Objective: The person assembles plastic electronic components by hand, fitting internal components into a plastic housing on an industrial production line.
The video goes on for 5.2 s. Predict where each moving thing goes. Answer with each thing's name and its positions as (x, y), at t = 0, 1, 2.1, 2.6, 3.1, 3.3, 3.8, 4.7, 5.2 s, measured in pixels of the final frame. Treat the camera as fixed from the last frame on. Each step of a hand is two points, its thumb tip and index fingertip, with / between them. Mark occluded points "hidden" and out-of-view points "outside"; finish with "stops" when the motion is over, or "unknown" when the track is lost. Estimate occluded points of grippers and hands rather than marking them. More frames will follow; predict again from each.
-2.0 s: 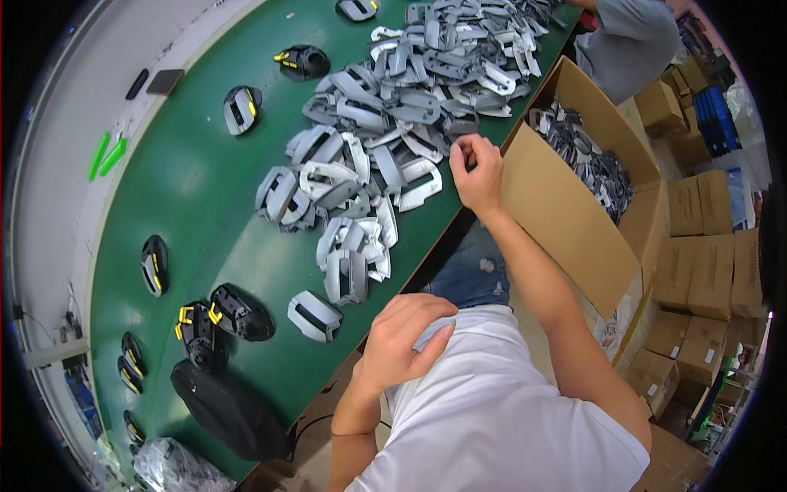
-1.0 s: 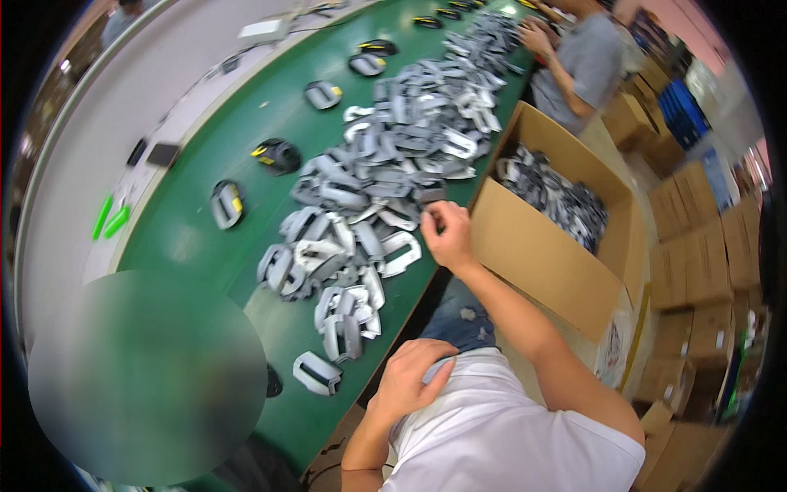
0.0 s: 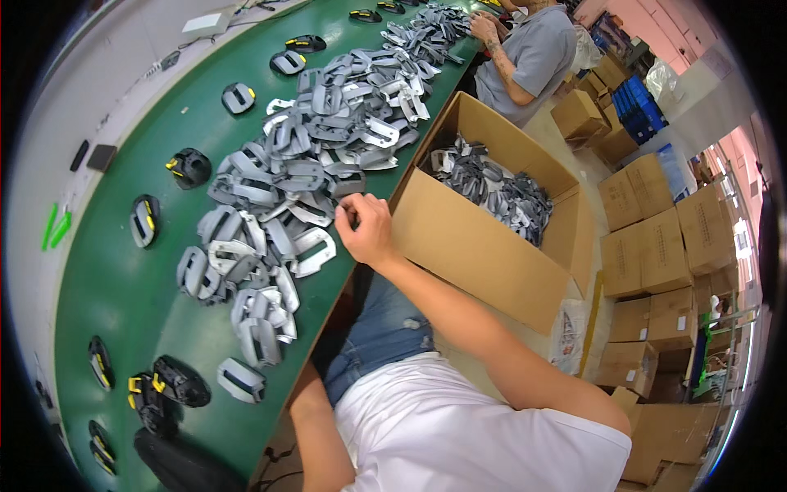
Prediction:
grey slotted mouse cover: hidden hidden (502, 163) (272, 340) (169, 296) (185, 308) (184, 315) (182, 229) (175, 286)
black and yellow mouse housing: (189, 166) (189, 166) (189, 166) (189, 166) (189, 166) (189, 166) (189, 166) (162, 221) (169, 297)
left hand: (309, 321)/(306, 318) (353, 290)/(349, 289) (345, 365)/(338, 362) (295, 369)/(286, 360) (177, 311)/(187, 312) (170, 299)/(183, 304) (166, 317)/(184, 316) (173, 208)/(144, 232) (145, 296)/(143, 282)
right hand: (344, 210)/(349, 212) (482, 242)/(483, 220) (492, 171)/(493, 160) (282, 339)/(258, 312) (170, 283)/(162, 273) (177, 289)/(177, 291) (171, 292)/(184, 304) (190, 228)/(181, 202) (180, 270)/(168, 239)

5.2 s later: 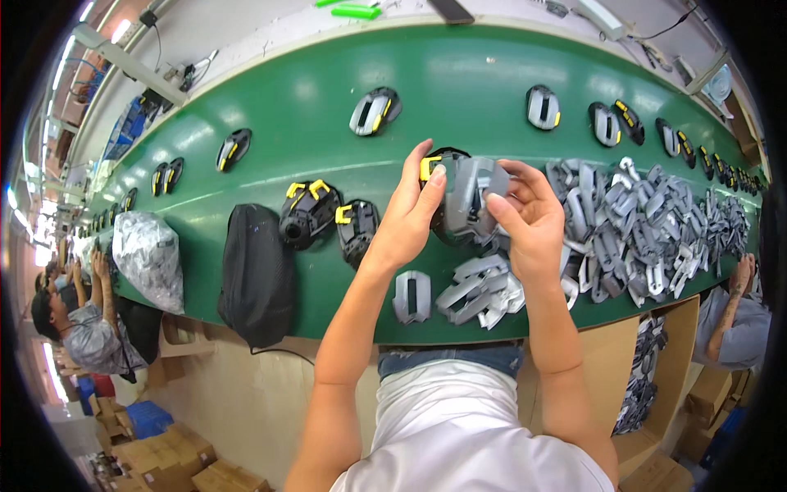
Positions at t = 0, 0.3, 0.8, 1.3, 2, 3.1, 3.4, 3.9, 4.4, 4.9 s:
grey slotted mouse cover: (475, 196) (443, 206) (422, 208) (433, 213) hidden hidden hidden hidden (358, 106) (297, 140)
black and yellow mouse housing: (444, 184) (441, 212) (430, 215) (439, 221) (417, 198) (427, 209) (443, 216) (443, 215) (357, 107) (299, 147)
grey slotted mouse cover: (412, 296) (412, 296) (412, 296) (412, 296) (412, 296) (412, 296) (412, 296) (412, 296) (412, 296) (422, 262)
left hand: (442, 169)/(433, 147) (435, 194)/(432, 160) (437, 207)/(431, 180) (445, 221)/(434, 201) (403, 193)/(424, 194) (411, 195)/(422, 208) (436, 208)/(431, 213) (429, 203)/(428, 209) (355, 117)/(352, 90) (426, 258)/(419, 257)
right hand: (498, 196)/(507, 161) (462, 207)/(473, 172) (455, 214)/(458, 190) (461, 226)/(459, 206) (461, 242)/(444, 229) (454, 222)/(453, 202) (450, 227)/(455, 213) (448, 225)/(453, 208) (448, 292)/(447, 249) (429, 273)/(424, 242)

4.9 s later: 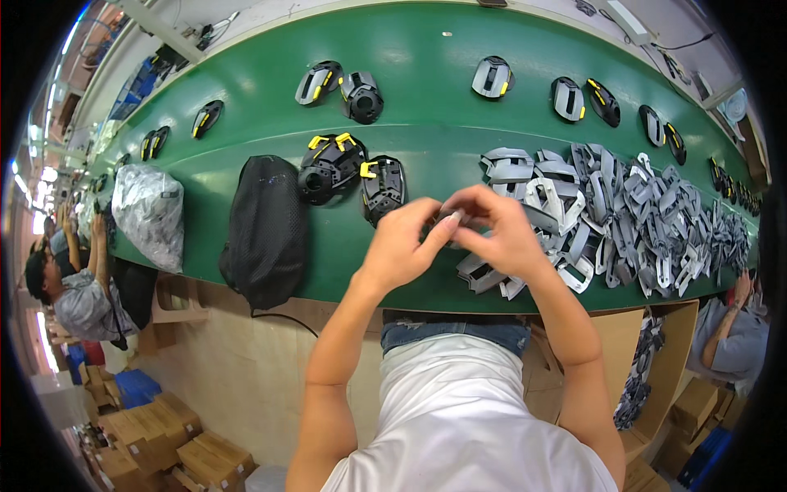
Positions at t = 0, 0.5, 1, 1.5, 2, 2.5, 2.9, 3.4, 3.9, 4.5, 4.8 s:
grey slotted mouse cover: (448, 223) (506, 187) (506, 183) (505, 184) (502, 187) (505, 184) (501, 189) (502, 190) (501, 189) (536, 150) (611, 185)
left hand: (455, 217)/(445, 217) (498, 157)/(492, 173) (501, 157)/(505, 185) (497, 171)/(499, 187) (492, 175)/(494, 189) (498, 181)/(496, 194) (485, 172)/(487, 195) (488, 173)/(485, 194) (489, 176)/(487, 195) (477, 119)/(471, 113) (542, 77)/(510, 57)
right hand: (455, 235)/(452, 202) (512, 160)/(510, 170) (512, 164)/(509, 178) (523, 166)/(512, 180) (519, 171)/(510, 184) (512, 166)/(504, 184) (513, 168)/(505, 186) (509, 180)/(504, 189) (509, 175)/(504, 188) (536, 162)/(539, 137) (623, 198)/(629, 176)

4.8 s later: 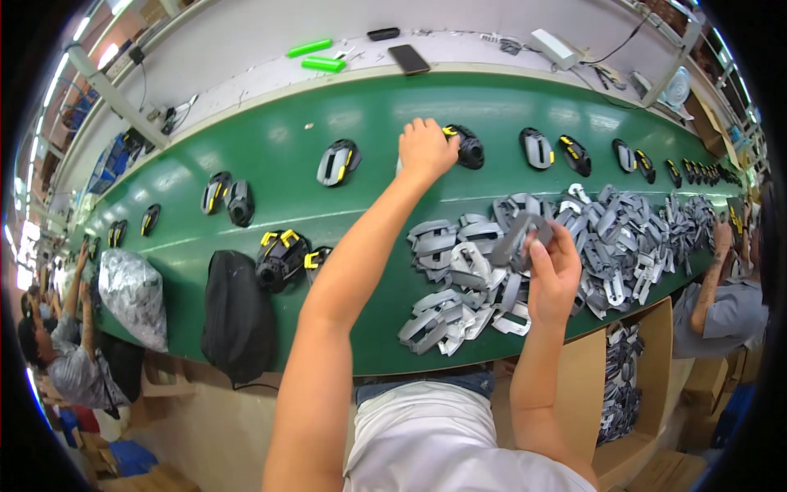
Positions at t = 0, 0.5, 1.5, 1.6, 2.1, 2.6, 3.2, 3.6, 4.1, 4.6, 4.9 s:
grey slotted mouse cover: (520, 241) (555, 259) (398, 251) (396, 253) (408, 251) hidden hidden hidden hidden hidden hidden
black and yellow mouse housing: (465, 146) (498, 142) (386, 254) (385, 256) (399, 254) (388, 242) (399, 247) (413, 252) (406, 246) (405, 254) (387, 241)
left hand: (461, 141)/(431, 126) (497, 169)/(478, 118) (410, 241)/(406, 237) (410, 243)/(405, 240) (421, 250)/(413, 246) (384, 229)/(402, 236) (394, 244)/(400, 246) (409, 258)/(408, 248) (396, 249)/(402, 241) (392, 252)/(377, 227) (377, 235)/(372, 214)
right hand: (540, 246)/(547, 221) (567, 263)/(573, 242) (423, 253)/(419, 230) (423, 254)/(419, 234) (432, 253)/(428, 240) (428, 280)/(411, 269) (426, 260)/(419, 242) (426, 265)/(428, 253) (422, 263)/(425, 246) (419, 267)/(423, 252) (416, 260)/(419, 231)

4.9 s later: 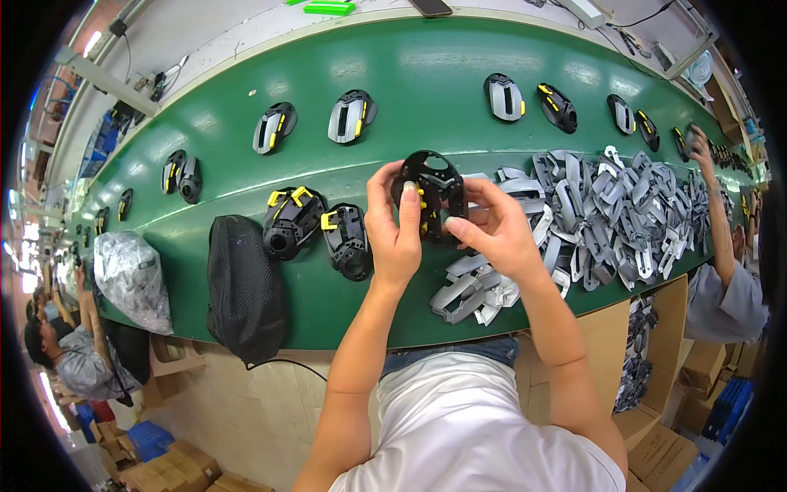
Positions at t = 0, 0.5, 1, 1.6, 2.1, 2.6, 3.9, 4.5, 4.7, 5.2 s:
black and yellow mouse housing: (429, 197) (363, 113) stops
grey slotted mouse cover: hidden (470, 190) (462, 190) (457, 216) (458, 234) (464, 226) (457, 231) (460, 229) (460, 232) (471, 197)
left hand: (411, 189)/(403, 164) (392, 180)/(390, 168) (437, 193)/(433, 182) (450, 195)/(450, 203) (455, 202)/(457, 229) (454, 208)/(461, 224) (447, 209)/(450, 230) (445, 210)/(455, 229) (445, 212)/(454, 232) (429, 171)/(433, 171)
right hand: (458, 219)/(459, 185) (461, 138)/(450, 108) (483, 199)/(477, 165) (466, 196)/(464, 199) (463, 208)/(465, 220) (480, 195)/(473, 218) (465, 207)/(467, 222) (468, 208)/(466, 225) (467, 212)/(466, 225) (479, 203)/(480, 183)

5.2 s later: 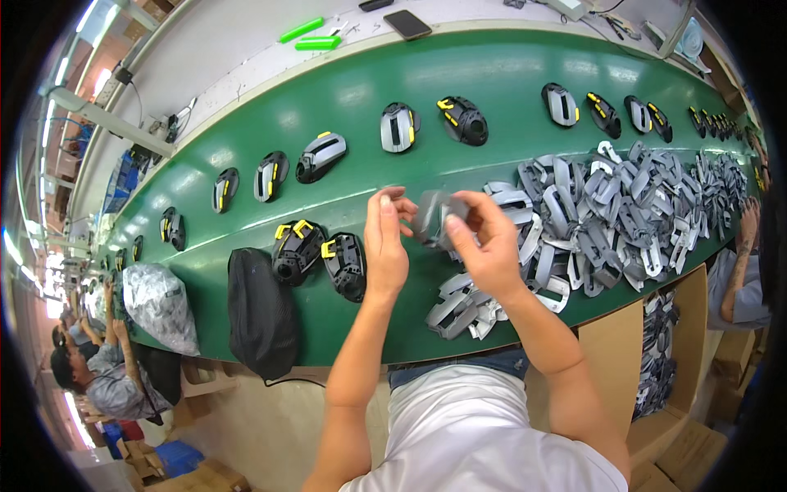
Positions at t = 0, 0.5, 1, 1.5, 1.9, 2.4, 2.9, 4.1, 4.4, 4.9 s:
grey slotted mouse cover: (439, 219) (516, 167) (478, 181) (430, 224) (426, 228) (433, 234) (434, 239) hidden hidden hidden
black and yellow mouse housing: (464, 121) (455, 115) (450, 215) (400, 235) (394, 238) (402, 241) (406, 243) (391, 236) stops
left hand: (404, 198)/(413, 195) (472, 115)/(430, 105) (470, 232)/(450, 178) (420, 221)/(422, 211) (421, 221)/(419, 219) (426, 228)/(424, 222) (437, 236)/(421, 223) (401, 229)/(385, 203) (403, 235)/(384, 214) (403, 231)/(389, 209)
right hand: (454, 222)/(455, 202) (537, 174)/(540, 152) (496, 184)/(502, 157) (442, 225)/(445, 196) (437, 228)/(433, 209) (443, 240)/(438, 221) (450, 222)/(442, 228) (435, 236)/(435, 231) (436, 245)/(436, 227) (433, 244)/(436, 227)

